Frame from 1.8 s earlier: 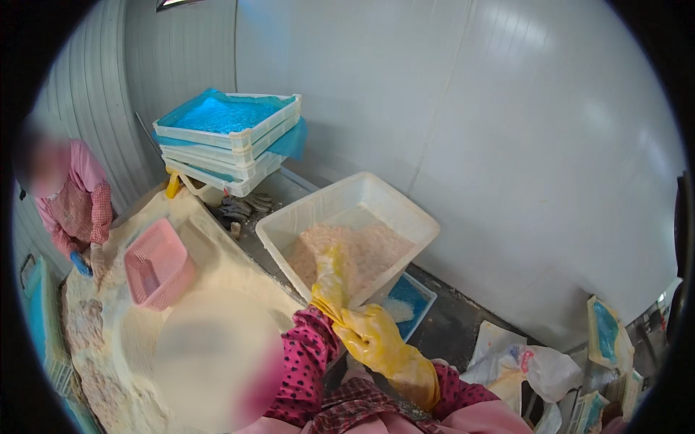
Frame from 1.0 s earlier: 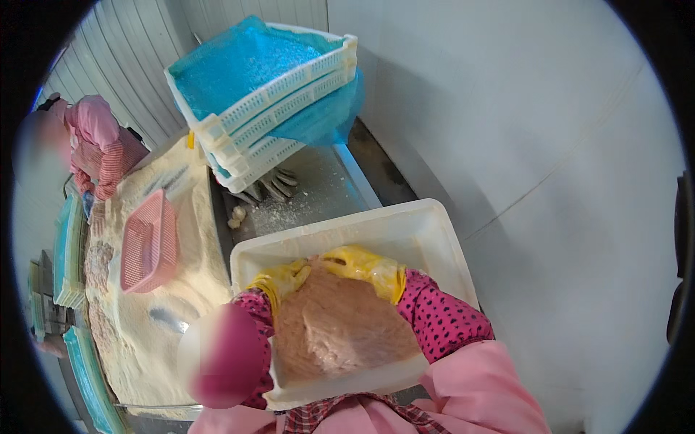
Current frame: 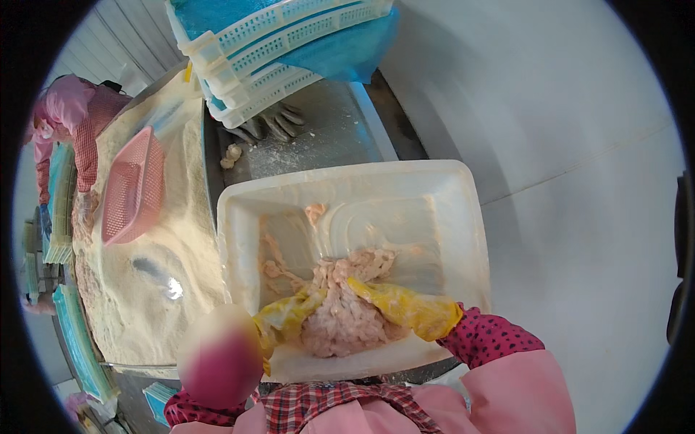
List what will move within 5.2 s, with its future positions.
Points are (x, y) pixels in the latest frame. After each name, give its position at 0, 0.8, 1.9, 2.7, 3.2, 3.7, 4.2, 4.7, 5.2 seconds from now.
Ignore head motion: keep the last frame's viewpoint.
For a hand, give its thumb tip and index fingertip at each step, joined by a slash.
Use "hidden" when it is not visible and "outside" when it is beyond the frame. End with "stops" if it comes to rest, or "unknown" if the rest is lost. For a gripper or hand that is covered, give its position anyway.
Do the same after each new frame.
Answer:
large clump of raw chicken strips: (343, 317) (349, 325) (90, 280) stops
small clump of raw chicken strips: (371, 264) (371, 264) (371, 264) (371, 264) (336, 301) (352, 325) (350, 337) (153, 340) (87, 284)
left hand: (306, 316)/(325, 296) (312, 326)/(323, 288) (70, 292)/(64, 275) (279, 275)/(291, 243) (292, 256)/(301, 246) (301, 343)/(306, 314) (326, 329)/(340, 320) (136, 315)/(142, 284) (68, 275)/(75, 262)
right hand: (369, 304)/(353, 288) (373, 328)/(361, 297) (122, 283)/(118, 260) (378, 291)/(371, 263) (306, 254)/(309, 244) (400, 311)/(390, 296) (364, 342)/(349, 319) (131, 370)/(122, 352) (89, 250)/(93, 254)

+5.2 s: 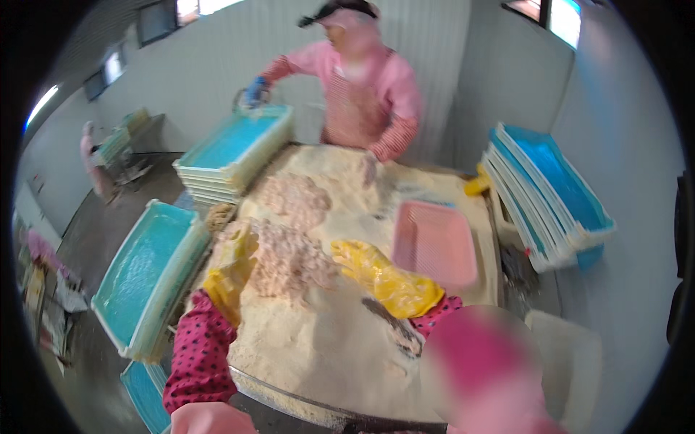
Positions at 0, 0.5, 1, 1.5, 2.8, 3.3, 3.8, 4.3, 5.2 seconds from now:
crumb-coated chicken strip: (425, 341) (425, 341) (425, 341) (425, 341) (286, 350) (251, 333) (218, 315) (225, 321) (236, 330)
left hand: (243, 231)/(251, 225) (469, 309)/(472, 304) (546, 371)/(545, 360) (509, 407)/(514, 394) (223, 314)/(224, 307) (245, 350)/(248, 333) (220, 324)/(225, 315) (229, 333)/(229, 320) (229, 322)/(244, 315)
right hand: (338, 242)/(324, 247) (467, 321)/(448, 304) (543, 371)/(549, 355) (533, 410)/(539, 400) (294, 340)/(294, 335) (294, 343)/(299, 333) (283, 346)/(285, 334) (272, 340)/(274, 329) (251, 345)/(252, 335)

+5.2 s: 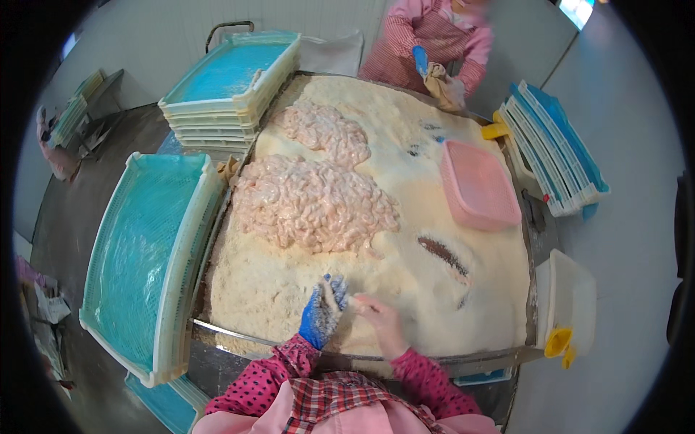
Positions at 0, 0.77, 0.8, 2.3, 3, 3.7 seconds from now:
crumb-coated chicken strip: (330, 295) (319, 283) (326, 284) hidden hidden hidden
left hand: (318, 286)/(331, 275) (319, 335)/(319, 274) (317, 332)/(316, 272) (326, 304)/(326, 286) (302, 296)/(307, 269) (354, 322)/(358, 304)
right hand: (361, 311)/(357, 299) (321, 339)/(338, 277) (316, 337)/(336, 276) (379, 306)/(378, 299) (385, 319)/(382, 304) (437, 279)/(451, 269)

